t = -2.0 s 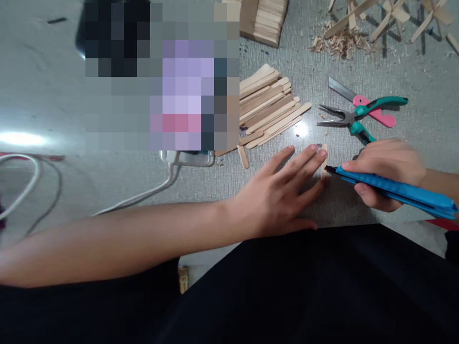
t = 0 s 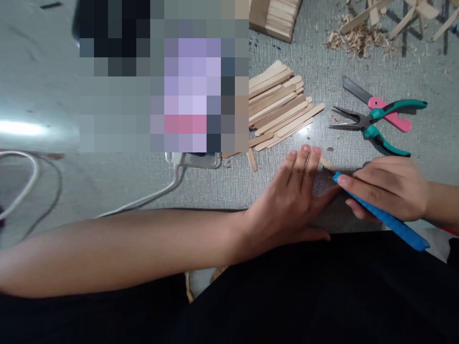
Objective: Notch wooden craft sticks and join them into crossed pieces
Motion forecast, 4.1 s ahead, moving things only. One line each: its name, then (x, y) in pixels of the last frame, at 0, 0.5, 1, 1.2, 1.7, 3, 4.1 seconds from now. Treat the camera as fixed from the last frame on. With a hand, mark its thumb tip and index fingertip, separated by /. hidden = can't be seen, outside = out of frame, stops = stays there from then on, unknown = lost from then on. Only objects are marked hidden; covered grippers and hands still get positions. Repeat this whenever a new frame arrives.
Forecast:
blue utility knife: (375, 210) (382, 203) (382, 203) (382, 204) (380, 204) (382, 211) (385, 212)
right hand: (347, 197)/(336, 188) (352, 192)/(338, 176) (353, 192)/(339, 178) (353, 192)/(337, 179) (351, 194)/(339, 180) (354, 197)/(340, 185) (357, 199)/(344, 185)

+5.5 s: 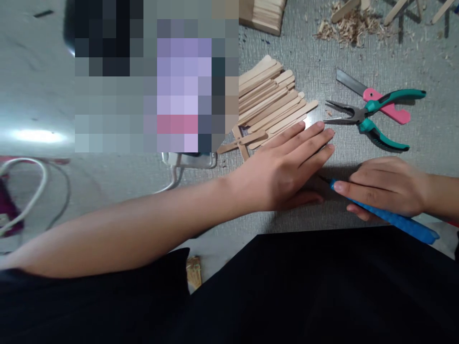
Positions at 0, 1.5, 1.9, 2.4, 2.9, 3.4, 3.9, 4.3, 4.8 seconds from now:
blue utility knife: (379, 210) (388, 205) (389, 210) (395, 207) (391, 199) (384, 211) (376, 227) stops
left hand: (320, 194)/(335, 152) (318, 191)/(338, 147) (317, 192)/(335, 147) (309, 169)/(308, 168) (318, 235)/(338, 185) (320, 224)/(346, 183) (322, 207)/(341, 183) (324, 206)/(342, 180) (326, 206)/(342, 178)
right hand: (348, 200)/(336, 190) (355, 197)/(338, 185) (356, 201)/(340, 189) (360, 203)/(343, 188) (358, 197)/(340, 185) (352, 205)/(336, 193) (346, 207)/(337, 202) (349, 206)/(340, 205) (351, 206)/(342, 201)

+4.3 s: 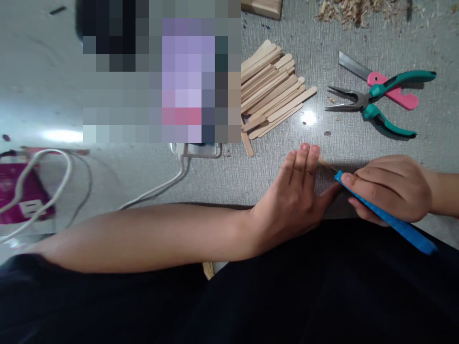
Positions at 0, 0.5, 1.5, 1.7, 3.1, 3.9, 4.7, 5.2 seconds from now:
blue utility knife: (381, 213) (382, 214) (385, 213) (387, 214) (396, 206) (394, 204) (393, 196) (396, 192)
left hand: (326, 197)/(344, 170) (329, 197)/(345, 167) (322, 197)/(340, 173) (322, 197)/(340, 172) (323, 199)/(340, 169) (329, 218)/(311, 196) (323, 191)/(335, 144) (320, 186)/(338, 144)
right hand: (351, 195)/(342, 193) (353, 194)/(344, 190) (355, 199)/(344, 191) (353, 192)/(345, 188) (360, 193)/(346, 179) (358, 188)/(345, 180) (359, 190)/(339, 180) (362, 189)/(338, 178)

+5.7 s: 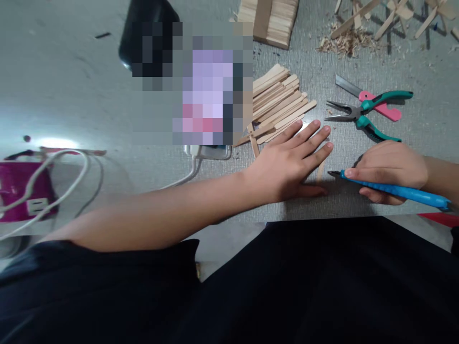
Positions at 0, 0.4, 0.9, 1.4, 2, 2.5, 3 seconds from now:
blue utility knife: (389, 189) (386, 180) (384, 178) (387, 182) (387, 181) (389, 179) (388, 176)
right hand: (362, 191)/(342, 179) (355, 186)/(338, 173) (356, 184)/(338, 171) (357, 186)/(338, 175) (354, 185)/(336, 175) (360, 189)/(339, 174) (356, 185)/(337, 173)

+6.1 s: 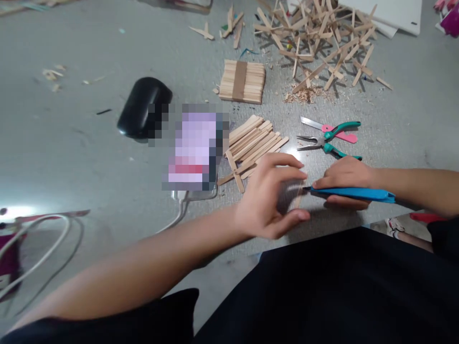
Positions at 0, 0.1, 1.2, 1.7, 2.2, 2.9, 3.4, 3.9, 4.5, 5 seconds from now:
wooden craft stick: (299, 194) (300, 193) (303, 189) stops
right hand: (327, 204)/(311, 192) (330, 205)/(314, 194) (332, 199)/(316, 192) (331, 198)/(315, 190) (335, 199)/(318, 187) (332, 197)/(314, 187) (332, 197)/(314, 188) (333, 196)/(315, 188) (332, 196)/(315, 188) (334, 200)/(316, 193)

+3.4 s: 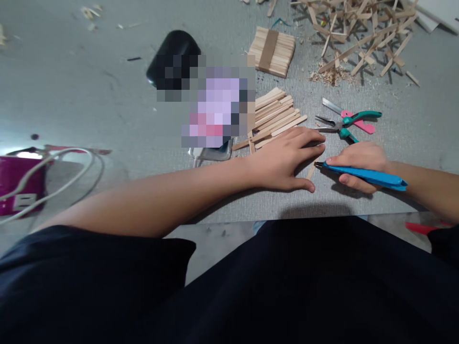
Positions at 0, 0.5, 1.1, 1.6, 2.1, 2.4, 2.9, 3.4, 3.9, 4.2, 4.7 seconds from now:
blue utility knife: (361, 175) (361, 175) (362, 174) (363, 179) (369, 178) (368, 184) (373, 178) (370, 179) (369, 185) (367, 190) (369, 184)
right hand: (340, 181)/(323, 169) (340, 180)/(325, 169) (339, 180)/(325, 168) (341, 183)/(325, 173) (342, 183)/(332, 182) (343, 190)/(328, 181) (347, 186)/(331, 176) (345, 187)/(329, 177) (340, 186)/(328, 181) (336, 189)/(328, 185) (349, 198)/(330, 180)

